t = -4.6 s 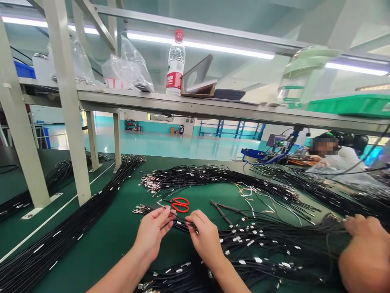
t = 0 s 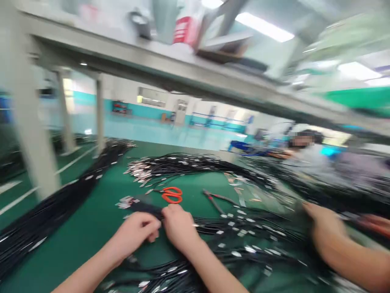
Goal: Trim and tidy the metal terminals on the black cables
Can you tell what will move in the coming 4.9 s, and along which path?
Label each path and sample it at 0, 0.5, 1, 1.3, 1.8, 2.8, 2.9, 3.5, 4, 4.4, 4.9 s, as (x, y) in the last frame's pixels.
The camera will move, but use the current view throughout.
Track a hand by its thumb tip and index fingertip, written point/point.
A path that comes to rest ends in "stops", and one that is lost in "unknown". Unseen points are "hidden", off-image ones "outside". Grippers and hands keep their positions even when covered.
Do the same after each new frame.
small dark trimming tool: hidden hidden hidden (163, 214) (176, 213) (171, 218) stops
black cable with metal terminal: hidden hidden hidden (130, 206) (157, 226) (159, 233) (159, 233) (159, 229) stops

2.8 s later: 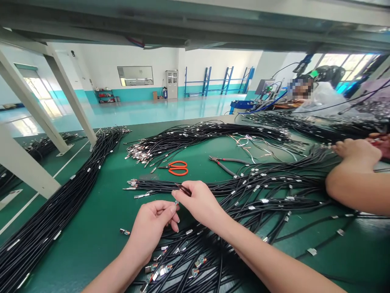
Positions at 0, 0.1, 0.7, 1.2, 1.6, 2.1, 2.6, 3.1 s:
left hand: (179, 204)/(180, 217) (179, 204)/(180, 217) (178, 204)/(179, 200) (174, 201)/(176, 208) (173, 201)/(175, 207) (172, 203)/(173, 201) (171, 204)/(173, 203) (172, 202)/(175, 208)

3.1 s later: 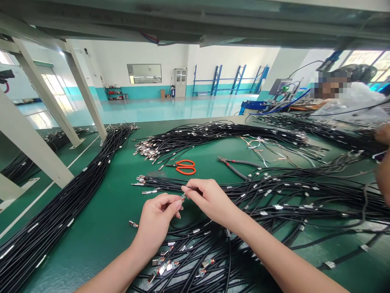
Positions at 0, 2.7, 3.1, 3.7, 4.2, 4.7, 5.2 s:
small dark trimming tool: (196, 190) hidden hidden (181, 229) (191, 205) (199, 187) (201, 184)
right hand: (183, 187)/(193, 200) (383, 157)/(369, 149) (233, 191)/(223, 181) (181, 242)/(181, 237) (192, 191)/(188, 193) (196, 185)/(193, 189) (188, 190)/(185, 190)

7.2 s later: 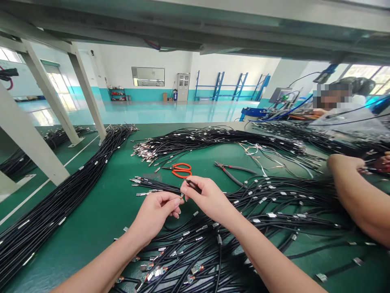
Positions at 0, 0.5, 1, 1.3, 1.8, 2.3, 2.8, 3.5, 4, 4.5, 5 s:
small dark trimming tool: (193, 186) (195, 186) (194, 187) (194, 187) (193, 187) (194, 186) hidden hidden hidden (204, 179) (204, 178)
black cable with metal terminal: (180, 199) (179, 197) (179, 198) (178, 198) (178, 199) (177, 196) (146, 206) (134, 220) (146, 224) hidden hidden
black cable with metal terminal: hidden hidden hidden hidden hidden hidden hidden hidden (153, 179) (184, 188) (185, 190)
left hand: (182, 199)/(185, 202) (182, 198)/(184, 203) (182, 199)/(183, 203) (181, 199)/(182, 207) (181, 198)/(182, 205) (179, 196)/(180, 198) (150, 207)/(152, 197) (159, 198)/(159, 203) (150, 168)/(151, 169) (190, 190)/(195, 194) (190, 190)/(190, 185)
right hand: (183, 187)/(186, 196) (183, 187)/(189, 197) (184, 189)/(191, 198) (184, 190)/(190, 199) (183, 190)/(189, 199) (182, 184)/(190, 199) (189, 192)/(183, 191) (190, 186)/(183, 186) (191, 187)/(185, 190) (191, 175)/(186, 176) (190, 178)/(190, 184)

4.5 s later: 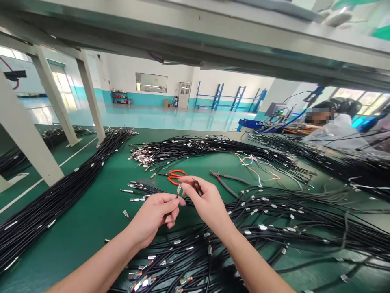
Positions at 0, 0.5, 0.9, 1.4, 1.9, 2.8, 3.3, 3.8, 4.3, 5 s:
black cable with metal terminal: (177, 195) (178, 197) (178, 197) (178, 199) (176, 199) (176, 200) (176, 200) (169, 192) (133, 228) (123, 235)
left hand: (182, 198)/(188, 201) (183, 197)/(183, 192) (180, 198)/(182, 197) (180, 197)/(181, 197) (178, 201)/(178, 198) (179, 199)/(181, 205) (179, 199)/(180, 208) (172, 194)/(173, 191) (134, 222)/(140, 230) (136, 177)/(139, 178)
right hand: (184, 183)/(180, 183) (184, 186)/(184, 191) (185, 189)/(187, 198) (184, 189)/(189, 199) (180, 189)/(187, 200) (181, 186)/(187, 197) (180, 187)/(188, 198) (185, 182)/(186, 192) (179, 201)/(174, 199) (179, 201)/(177, 204)

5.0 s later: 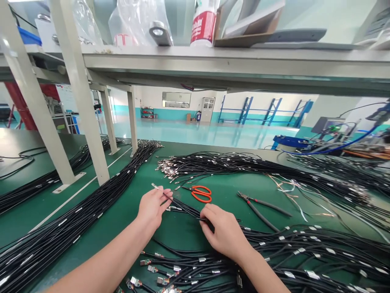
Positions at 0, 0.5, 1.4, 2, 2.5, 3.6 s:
black cable with metal terminal: (166, 195) (204, 219) (205, 219) (204, 218) (203, 216) (202, 215)
left hand: (166, 187)/(168, 188) (210, 218)/(214, 226) (208, 215)/(209, 221) (208, 216)/(208, 222) (209, 217)/(209, 224) (207, 215)/(205, 225)
right hand: (205, 218)/(202, 221) (209, 203)/(210, 213) (210, 206)/(209, 203) (208, 208)/(204, 204) (206, 204)/(209, 211) (207, 206)/(215, 220)

